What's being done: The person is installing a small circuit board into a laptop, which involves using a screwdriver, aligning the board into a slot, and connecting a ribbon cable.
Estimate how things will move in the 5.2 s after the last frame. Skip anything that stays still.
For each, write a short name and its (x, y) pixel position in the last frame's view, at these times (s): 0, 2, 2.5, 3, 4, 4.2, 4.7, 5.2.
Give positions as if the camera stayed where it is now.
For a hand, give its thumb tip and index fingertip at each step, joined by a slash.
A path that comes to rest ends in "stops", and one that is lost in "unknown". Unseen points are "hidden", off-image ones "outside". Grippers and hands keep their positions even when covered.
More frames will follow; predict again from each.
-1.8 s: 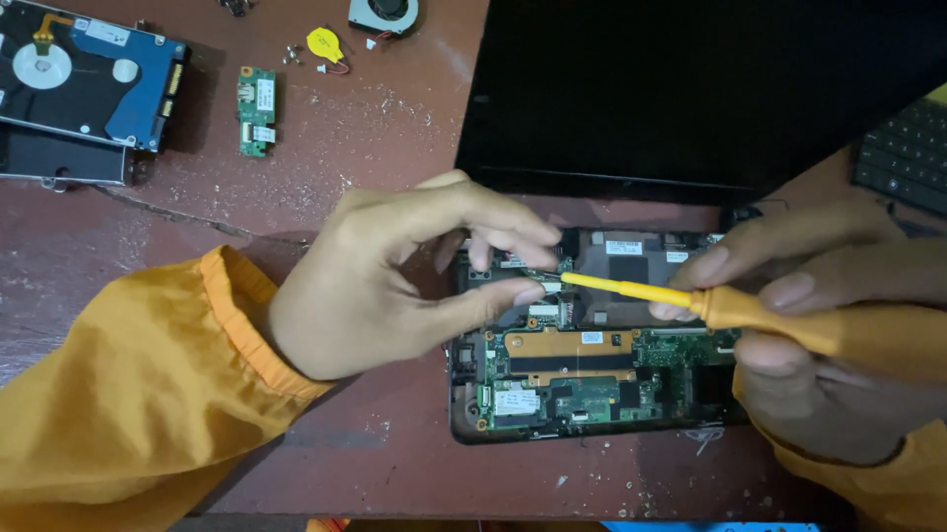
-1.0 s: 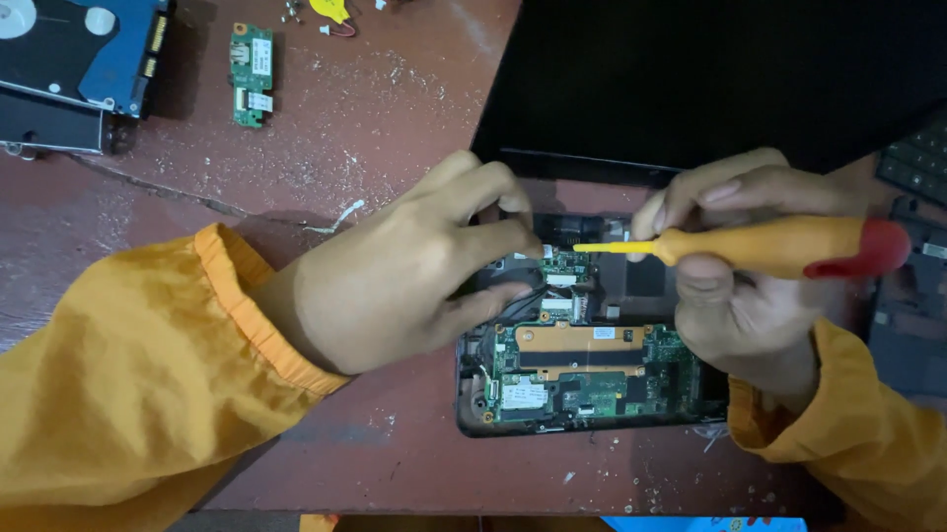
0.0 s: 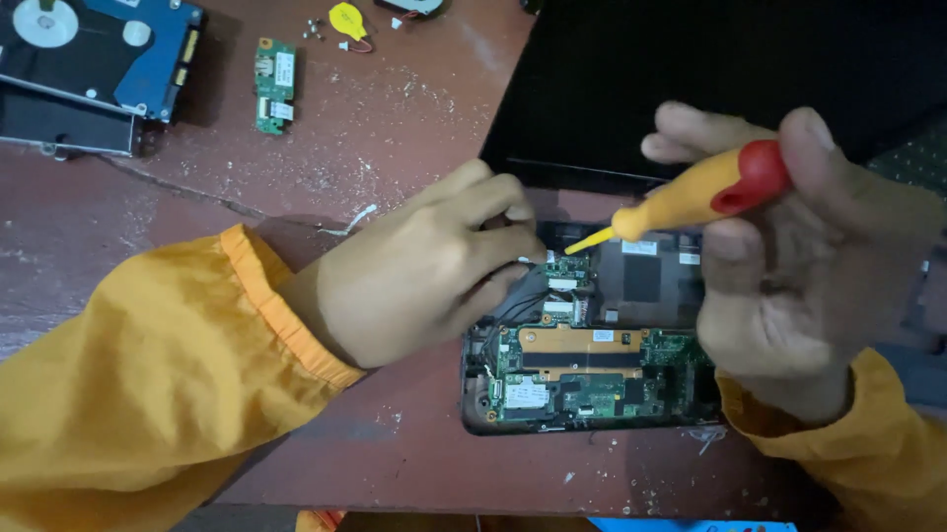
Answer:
yellow screwdriver with red cap: (684, 198) (707, 209) (699, 212) (690, 239) (698, 226) (690, 245) (678, 237) (895, 210)
small green circuit board: (275, 86) (275, 86) (275, 86) (275, 86) (275, 86) (275, 86) (268, 99) (330, 88)
left hand: (532, 269)/(536, 254) (60, 162)/(90, 119) unknown
right hand: (800, 185)/(713, 172) (777, 222)/(760, 211) (687, 236)/(800, 151) (716, 175)/(673, 264) (653, 243)/(759, 198) (634, 253)/(724, 211) (739, 213)/(661, 221) (803, 242)/(822, 184)

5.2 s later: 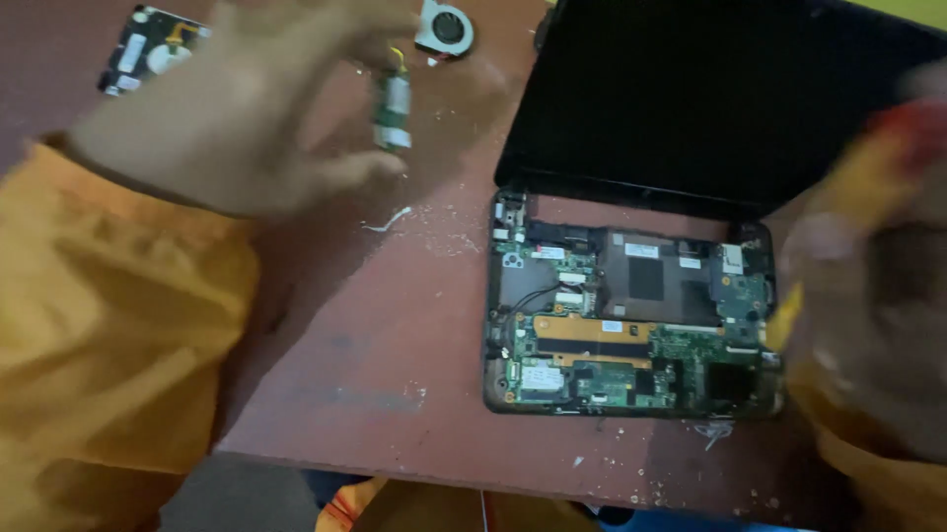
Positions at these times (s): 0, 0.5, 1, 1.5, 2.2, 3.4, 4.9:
yellow screwdriver with red cap: (843, 214) (832, 300) (832, 296) stops
small green circuit board: (392, 109) (567, 222) (634, 242) (675, 259) (706, 272) (704, 284) (709, 292)
left hand: (396, 187)/(438, 48) (534, 294)/(571, 183) (626, 298)/(643, 212) (680, 329)/(709, 285) (463, 231)/(492, 245) (371, 174)/(382, 201) (666, 313)/(695, 279)
right hand: (775, 248)/(789, 199) (812, 299)/(827, 252) (720, 298)/(720, 275) (660, 344)/(669, 262) (712, 288)/(725, 251) (711, 293)/(709, 280) (694, 325)/(735, 260)

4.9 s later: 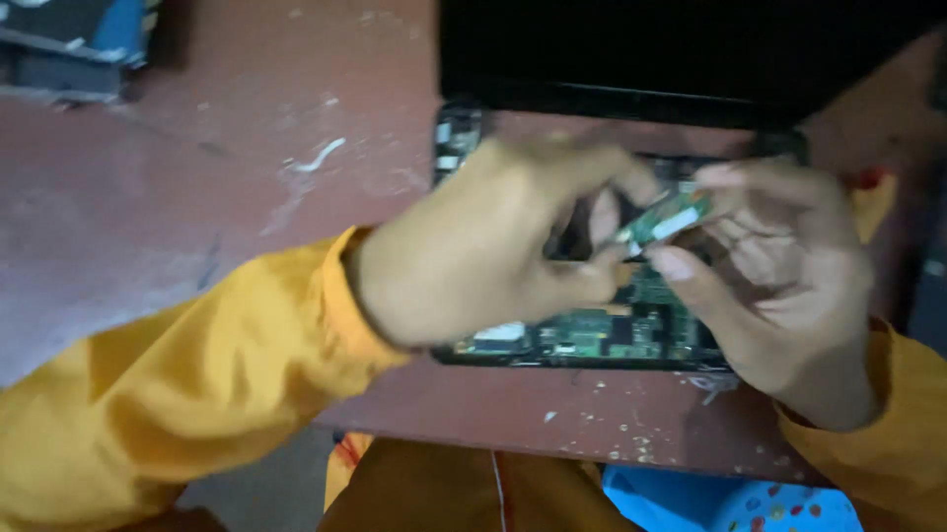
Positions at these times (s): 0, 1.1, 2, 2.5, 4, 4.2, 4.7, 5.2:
small green circuit board: (663, 222) (648, 236) (655, 239) (656, 245) (556, 266) (387, 275) (412, 290) (425, 273)
thin black antenna wires: hidden hidden hidden hidden hidden hidden (565, 214) (534, 290)
left hand: (624, 248)/(655, 205) (631, 255)/(620, 228) (644, 258)/(639, 231) (641, 255)/(639, 233) (506, 296)/(503, 257) (397, 342)/(364, 245) (432, 326)/(403, 253) (429, 297)/(427, 257)
right hand: (670, 260)/(721, 175) (655, 255)/(648, 244) (650, 262)/(643, 247) (649, 265)/(644, 247) (573, 287)/(560, 261) (494, 289)/(461, 241) (531, 205)/(529, 229) (496, 275)/(464, 257)

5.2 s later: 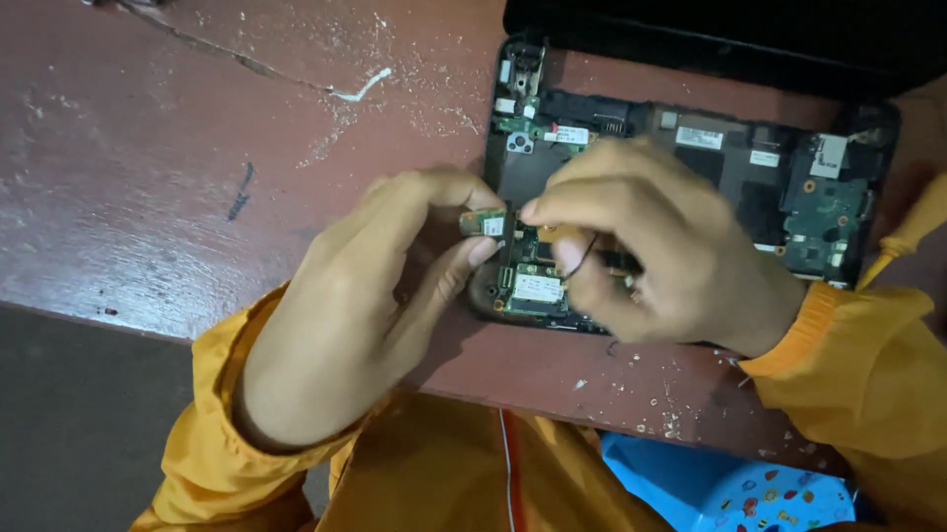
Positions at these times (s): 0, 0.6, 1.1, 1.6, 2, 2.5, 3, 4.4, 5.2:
small green circuit board: (487, 225) (512, 237) (500, 261) (499, 257) (494, 248) (491, 244) (486, 241) (499, 247) (507, 244)
left hand: (489, 250)/(490, 207) (513, 272)/(471, 152) (378, 278)/(370, 243) (428, 287)/(445, 275) (442, 297)/(467, 271) (442, 302)/(465, 273) (432, 292)/(451, 260) (484, 283)/(467, 274) (480, 275)/(505, 273)
right hand: (558, 235)/(528, 212) (499, 316)/(530, 187) (495, 320)/(508, 216) (490, 327)/(510, 213) (488, 324)/(506, 211) (493, 319)/(506, 208) (490, 317)/(507, 202) (493, 311)/(517, 211) (514, 293)/(516, 214)

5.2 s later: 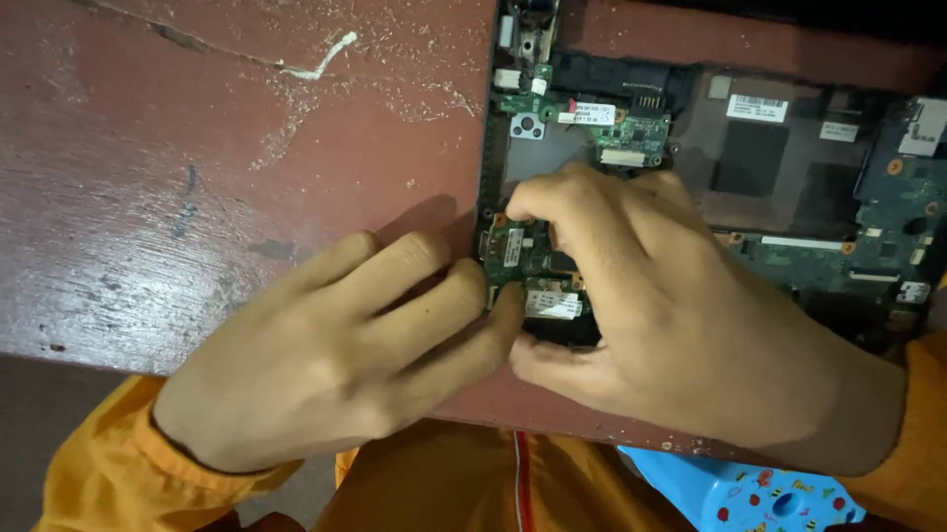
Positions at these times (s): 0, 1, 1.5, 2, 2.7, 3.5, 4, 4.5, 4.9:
left hand: (473, 299)/(504, 296) (448, 313)/(498, 284) (444, 298)/(497, 288) (453, 311)/(469, 296) (442, 308)/(475, 304) (437, 325)/(490, 307) (441, 340)/(497, 302) (449, 356)/(494, 304) (444, 355)/(493, 300)
right hand: (516, 310)/(516, 223) (490, 318)/(511, 227) (490, 325)/(505, 221) (499, 334)/(520, 230) (530, 295)/(536, 196) (546, 264)/(534, 228) (523, 229)/(515, 212) (526, 226)/(503, 209) (522, 220)/(513, 208)

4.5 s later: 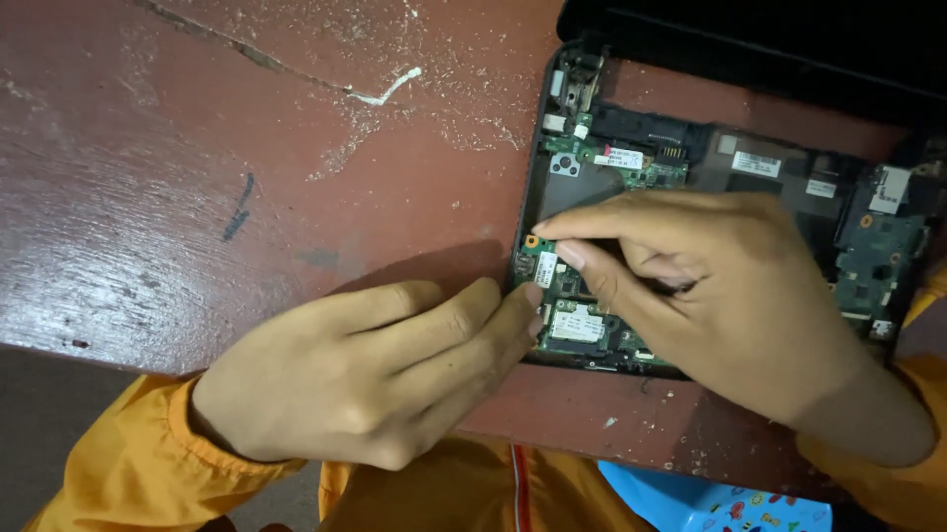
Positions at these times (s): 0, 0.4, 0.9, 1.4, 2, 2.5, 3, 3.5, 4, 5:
thin black antenna wires: hidden hidden hidden hidden hidden (738, 256) (603, 270) (603, 269) (629, 299) hidden
left hand: (495, 366)/(535, 320) (489, 365)/(535, 316) (499, 342)/(528, 308) (507, 333)/(521, 314) (496, 357)/(503, 316) (471, 330)/(510, 319) (468, 343)/(506, 333) (513, 303)/(580, 300) (585, 315)/(576, 319) (593, 279)/(573, 284)
right hand: (566, 251)/(544, 234) (561, 245)/(551, 234) (559, 247)/(543, 226) (566, 247)/(553, 230) (557, 296)/(556, 236) (623, 289)/(581, 194) (619, 293)/(591, 256) (633, 314)/(645, 316) (604, 345)/(616, 327) (625, 325)/(621, 305)

